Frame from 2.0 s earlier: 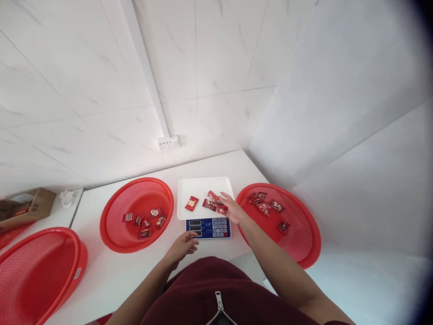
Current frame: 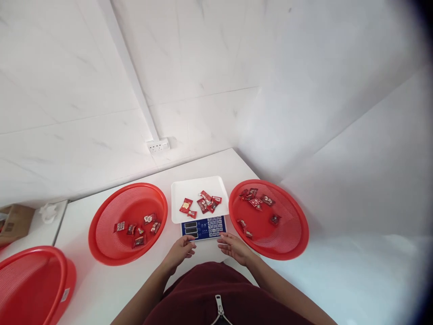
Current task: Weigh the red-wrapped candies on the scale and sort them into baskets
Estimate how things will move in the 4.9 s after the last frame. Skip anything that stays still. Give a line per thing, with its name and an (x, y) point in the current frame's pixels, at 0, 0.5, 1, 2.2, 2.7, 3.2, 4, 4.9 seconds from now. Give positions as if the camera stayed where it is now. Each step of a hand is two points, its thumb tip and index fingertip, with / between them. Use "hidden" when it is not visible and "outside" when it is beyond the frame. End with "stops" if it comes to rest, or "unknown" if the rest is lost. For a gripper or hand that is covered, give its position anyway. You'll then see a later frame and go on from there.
red plastic basket: (269, 218) (266, 216) (274, 216) (280, 214) (271, 210) (273, 216) stops
left hand: (196, 243)/(195, 241) (203, 243)/(202, 241) (200, 244)/(199, 243) (198, 245)/(198, 244) (198, 245)/(198, 244) (182, 233)/(183, 229) (125, 277)/(127, 268) unknown
right hand: (220, 234)/(220, 234) (257, 236)/(247, 235) (259, 243)/(261, 243) (267, 243)/(267, 243) (268, 235)/(265, 237) (261, 238)/(256, 239) (229, 257)/(229, 254) unknown

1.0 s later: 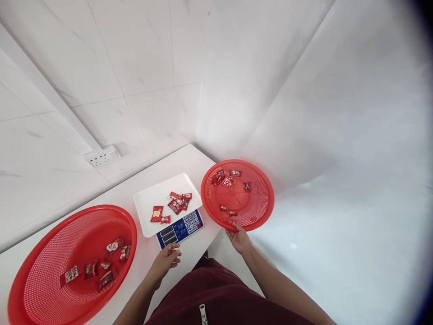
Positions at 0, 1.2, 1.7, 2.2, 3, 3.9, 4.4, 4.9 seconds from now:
left hand: (181, 248)/(181, 247) (180, 250)/(179, 248) (179, 250)/(179, 249) (159, 246)/(160, 241) outside/(96, 324) unknown
right hand: (232, 222)/(233, 222) (237, 219)/(237, 219) (236, 213)/(235, 215) (232, 217)/(228, 220) (211, 246)/(210, 243) unknown

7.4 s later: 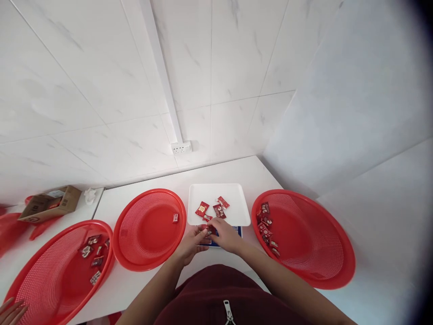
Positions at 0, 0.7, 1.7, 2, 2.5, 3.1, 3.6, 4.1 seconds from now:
large dark red candy: (219, 211) (219, 211) (222, 212) (221, 212) (201, 233) (176, 242) (157, 248) (157, 248)
red and white candy: (223, 202) (223, 202) (223, 202) (223, 202) (223, 202) (223, 202) (221, 210) (185, 221)
dark red candy: (210, 229) (159, 222) stops
tiny red candy: (207, 218) (212, 217) (181, 227) (173, 229) stops
left hand: (206, 229)/(208, 227) (184, 227)/(182, 223) (179, 226)/(181, 224) (186, 226)/(187, 226) (198, 226)/(199, 227) (166, 228)/(166, 225) (187, 225)/(188, 224) (181, 222)/(184, 227)
right hand: (210, 233)/(207, 226) (214, 229)/(211, 222) (226, 221)/(221, 213) (227, 217)/(223, 218) (208, 232)/(203, 237) (224, 217)/(220, 208) (226, 215)/(222, 217) (213, 236)/(211, 230)

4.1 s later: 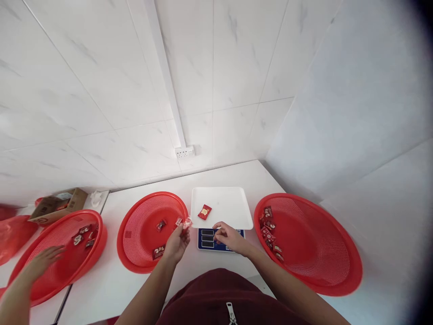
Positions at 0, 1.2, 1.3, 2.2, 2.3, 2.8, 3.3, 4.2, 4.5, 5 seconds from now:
red candy with yellow label: (204, 212) (231, 251) (225, 252) (155, 215) stops
red and white candy: (187, 223) (176, 210) stops
red candy with white picture: hidden hidden hidden hidden hidden hidden hidden (254, 233) (229, 221) (216, 212)
small dark red candy: hidden hidden hidden hidden hidden hidden hidden (264, 225) (246, 218) (231, 210)
bright red patterned candy: hidden hidden hidden hidden hidden hidden hidden (271, 241) (253, 235) (239, 227)
left hand: (184, 224)/(187, 228) (227, 256)/(235, 235) (225, 258)/(228, 237) (188, 227)/(191, 224) (195, 228)/(197, 226) (197, 231)/(199, 230) (206, 232)/(207, 231) (258, 235)/(255, 232) (230, 218)/(229, 220) (219, 226)/(222, 221)
right hand: (215, 237)/(214, 232) (230, 243)/(229, 252) (225, 244)/(228, 254) (273, 247)/(275, 236) (272, 249)/(275, 237) (263, 234)/(265, 217) (270, 229)/(267, 220) (264, 232)/(263, 225) (247, 223)/(245, 219) (234, 215)/(235, 209)

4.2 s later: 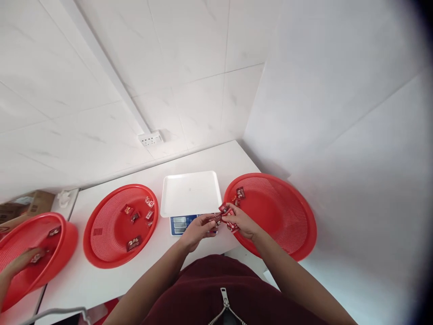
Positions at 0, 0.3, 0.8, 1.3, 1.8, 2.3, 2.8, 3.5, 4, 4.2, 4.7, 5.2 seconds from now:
red candy with white picture: (215, 218) (190, 206) (179, 194) (179, 198) stops
small dark red candy: (224, 209) (209, 204) (199, 197) (197, 200) stops
bright red patterned candy: (231, 223) (218, 219) (208, 213) (206, 216) (214, 210) (209, 199) stops
small red candy: hidden hidden hidden hidden (197, 221) (199, 227) (203, 207) stops
dark red printed candy: hidden hidden hidden hidden hidden hidden hidden hidden hidden (238, 214) (206, 217) (189, 205)
red-wrapped candy: hidden hidden hidden hidden hidden hidden hidden hidden hidden (244, 222) (195, 234) (192, 235)
left hand: (215, 221)/(215, 217) (192, 207)/(193, 207) (186, 214)/(189, 208) (200, 215)/(201, 213) (193, 217)/(191, 215) (194, 222)/(192, 221) (195, 226)/(193, 225) (194, 229)/(193, 228) (197, 229)/(195, 228) (200, 229)/(200, 229) (199, 233)/(198, 233) (195, 237)/(193, 234)
right hand: (222, 216)/(224, 209) (209, 208)/(210, 205) (200, 201)/(204, 195) (198, 217)/(198, 202) (208, 205)/(211, 199) (198, 225)/(198, 223) (205, 213)/(206, 205) (236, 207)/(233, 200) (248, 208)/(249, 209) (240, 207)/(241, 208) (207, 216)/(206, 216) (194, 235)/(190, 232)

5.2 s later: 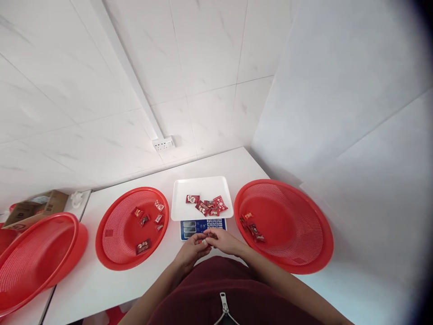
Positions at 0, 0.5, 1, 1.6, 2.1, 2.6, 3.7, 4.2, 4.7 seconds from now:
red-wrapped candy: (205, 239) (207, 243) (210, 240) (210, 238) (212, 238) (212, 238) (212, 236) (212, 235) (218, 226)
left hand: (209, 241)/(206, 238) (215, 245)/(208, 243) (214, 238)/(210, 239) (210, 233)/(211, 246) (213, 233)/(214, 250) (212, 234)/(211, 249) (214, 232)/(213, 243) (211, 230)/(210, 237) (205, 209)/(201, 197)
right hand: (207, 239)/(202, 236) (210, 244)/(212, 244) (210, 234)/(216, 248) (210, 231)/(214, 248) (212, 230)/(217, 247) (212, 230)/(215, 248) (212, 228)/(216, 244) (211, 228)/(215, 234) (218, 220)/(220, 229)

